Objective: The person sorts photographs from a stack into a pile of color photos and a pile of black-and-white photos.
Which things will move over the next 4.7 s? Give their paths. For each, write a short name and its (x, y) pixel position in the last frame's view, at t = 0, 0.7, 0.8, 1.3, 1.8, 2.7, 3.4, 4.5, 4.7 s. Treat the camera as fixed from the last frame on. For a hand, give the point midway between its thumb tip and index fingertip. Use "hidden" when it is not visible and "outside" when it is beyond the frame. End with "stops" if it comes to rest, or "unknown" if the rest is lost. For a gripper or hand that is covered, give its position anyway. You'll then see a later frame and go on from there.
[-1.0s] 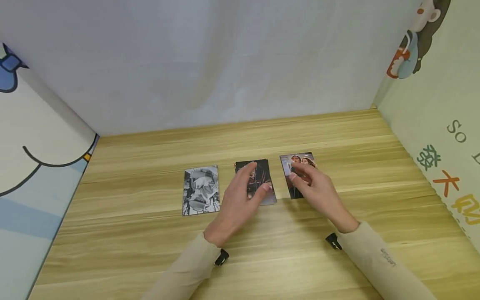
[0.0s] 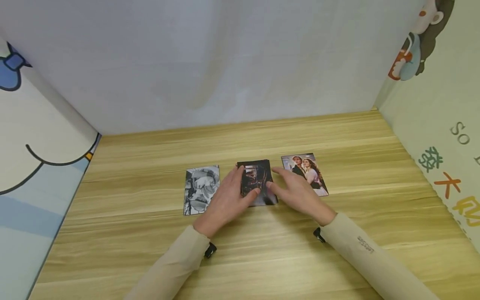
dark color photo of a vintage car scene: (257, 182) (256, 183) (256, 183) (256, 183) (257, 179) (255, 177) (262, 170) (283, 171) (288, 170)
left hand: (247, 176) (245, 179) (245, 180) (245, 180) (243, 177) (238, 175) (242, 173) (263, 175) (267, 174)
right hand: (266, 173) (262, 176) (261, 176) (261, 176) (264, 172) (266, 171) (274, 166) (296, 167) (300, 167)

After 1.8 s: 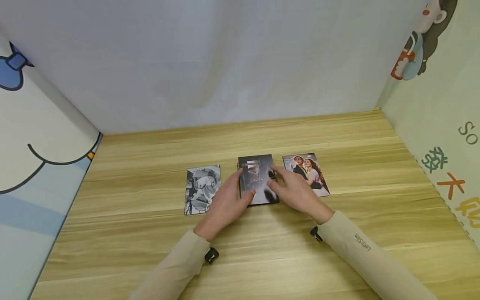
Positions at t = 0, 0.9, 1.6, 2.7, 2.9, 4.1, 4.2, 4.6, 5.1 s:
dark color photo of a vintage car scene: (258, 179) (256, 177) (264, 171) (285, 172) (290, 170) (307, 173) stops
left hand: (244, 177) (239, 175) (243, 173) (264, 175) (268, 174) (284, 175) (285, 175) (288, 176) (289, 177)
right hand: (265, 172) (267, 171) (275, 166) (298, 167) (301, 167) (316, 168) stops

